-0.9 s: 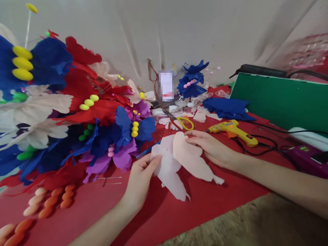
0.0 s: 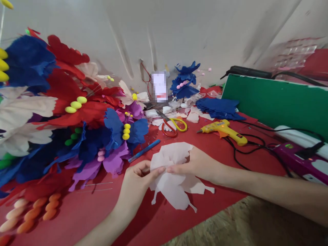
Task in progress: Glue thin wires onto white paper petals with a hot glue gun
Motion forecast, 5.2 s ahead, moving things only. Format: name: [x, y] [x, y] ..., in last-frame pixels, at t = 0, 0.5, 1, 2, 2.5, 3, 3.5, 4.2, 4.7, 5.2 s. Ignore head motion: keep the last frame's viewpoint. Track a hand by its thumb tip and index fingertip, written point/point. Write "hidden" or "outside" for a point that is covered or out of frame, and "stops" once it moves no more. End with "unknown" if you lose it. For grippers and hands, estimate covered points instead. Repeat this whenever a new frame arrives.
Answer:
white paper petal: [172, 176] [212, 92] [218, 105] [218, 105] [214, 104] [214, 106] [214, 109] stops
white paper petal: [195, 184] [195, 184] [195, 184] [195, 184] [195, 184] [195, 184] [195, 184] [170, 168] [159, 177] [155, 167]
white paper petal: [195, 184] [195, 184] [195, 184] [195, 184] [195, 184] [195, 184] [195, 184] [170, 168] [159, 177] [155, 167]
left hand: [165, 168]/[160, 175] [162, 163]/[164, 185] [166, 168]/[167, 181] [170, 177]/[172, 181] [170, 176]/[173, 181] [167, 172]/[169, 174] [148, 158]/[149, 154] [154, 162]/[159, 157] [133, 143]/[152, 161] [154, 159]/[155, 160]
right hand: [164, 173]/[166, 167] [211, 91]/[211, 91] [218, 93]/[222, 91] [218, 93]/[222, 90] [214, 107]/[215, 104] [193, 111]/[188, 112] [166, 185]/[167, 171] [173, 185]/[173, 182] [163, 160]/[162, 162] [168, 133]/[162, 137]

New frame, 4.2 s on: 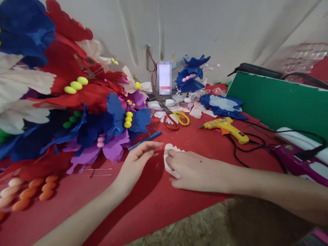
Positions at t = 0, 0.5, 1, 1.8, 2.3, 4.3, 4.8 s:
white paper petal: [172, 159] [163, 165] [160, 155] [163, 161] [164, 163] [169, 177] [169, 177]
white paper petal: [172, 159] [163, 165] [160, 155] [163, 161] [164, 163] [169, 177] [169, 177]
left hand: [156, 151]/[162, 147] [138, 129]/[155, 149] [158, 147]/[159, 149] [163, 154]/[162, 166] [164, 158]/[164, 171] [171, 170]/[168, 184] [171, 170]/[168, 187]
right hand: [173, 175]/[173, 173] [167, 150]/[166, 151] [174, 122]/[166, 127] [162, 148]/[150, 143] [164, 148]/[155, 154] unknown

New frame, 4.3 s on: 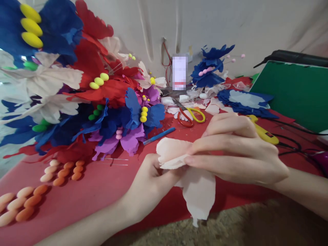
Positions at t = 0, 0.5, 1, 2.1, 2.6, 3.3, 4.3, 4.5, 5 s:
white paper petal: [187, 172] [187, 172] [186, 171] [176, 148] [178, 154] [181, 154] [179, 143] [180, 143] [182, 112]
white paper petal: [187, 172] [187, 172] [186, 171] [176, 148] [178, 154] [181, 154] [182, 145] [183, 145] [188, 112]
left hand: [190, 166]/[186, 179] [190, 165]/[186, 182] [184, 163]/[188, 178] [169, 142]/[162, 158] [181, 149]/[170, 166] [184, 156]/[170, 168] [176, 152]/[173, 162] [167, 141]/[163, 149] [147, 126]/[138, 138]

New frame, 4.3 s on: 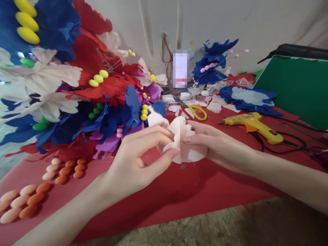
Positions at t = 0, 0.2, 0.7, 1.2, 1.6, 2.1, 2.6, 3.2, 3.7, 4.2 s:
white paper petal: [180, 141] [182, 141] [184, 109] [188, 152] [190, 152] [198, 150] [178, 135] [163, 131] [159, 129] [173, 112]
white paper petal: [183, 143] [185, 143] [189, 109] [190, 142] [190, 152] [198, 150] [181, 135] [179, 123] [212, 89] [216, 153]
left hand: [178, 150]/[174, 160] [168, 140]/[165, 148] [148, 123]/[139, 136] [171, 143]/[180, 133] [178, 153]/[187, 146] [174, 155]/[186, 152] [158, 129]/[161, 131] [153, 122]/[151, 142] [151, 126]/[155, 112] [167, 131]/[174, 126]
right hand: [176, 141]/[173, 136] [178, 133]/[171, 129] [202, 107]/[198, 101] [191, 130]/[176, 126] [183, 140]/[172, 134] [179, 128]/[178, 141] [185, 112]/[179, 138] [187, 124]/[199, 133] [221, 81]/[225, 85] [209, 142]/[219, 150]

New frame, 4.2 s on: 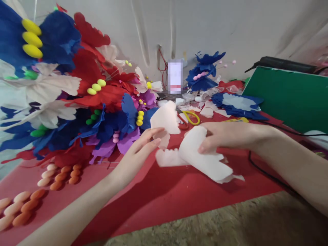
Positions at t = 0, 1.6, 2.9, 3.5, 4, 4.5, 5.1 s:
white paper petal: [165, 120] [141, 123] [133, 116] [180, 159] [136, 106] [148, 129] [148, 128]
white paper petal: [202, 157] [196, 117] [178, 186] [179, 182] [133, 122] [152, 139] [152, 137]
left hand: [159, 137]/[166, 131] [131, 120]/[144, 121] [113, 114]/[134, 115] [165, 156]/[177, 168] [130, 124]/[132, 123] [147, 137]/[148, 141] [148, 136]/[149, 139]
right hand: [196, 147]/[205, 154] [206, 122]/[193, 117] [173, 209]/[165, 187] [181, 182]/[173, 181] [189, 168]/[189, 146] [185, 150]/[185, 136] [177, 150]/[176, 137]

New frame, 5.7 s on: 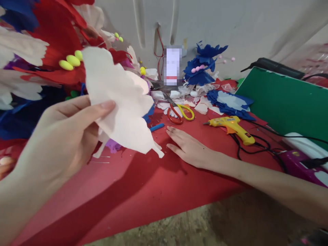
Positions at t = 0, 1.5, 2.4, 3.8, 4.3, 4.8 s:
white paper petal: [122, 99] [113, 87] [131, 101] [154, 143] [152, 132] [131, 103]
white paper petal: [122, 108] [121, 110] [133, 121] [157, 151] [151, 142] [128, 119]
left hand: [114, 106]/[120, 104] [113, 104]/[123, 104] [128, 117]/[132, 119] [155, 141]/[151, 151] [147, 136]/[145, 140] [124, 115]/[126, 121]
right hand: [167, 145]/[166, 131] [187, 149]/[182, 138] [193, 145]/[187, 140] [220, 170]/[208, 158] [210, 176]/[204, 158] [173, 181]/[173, 152]

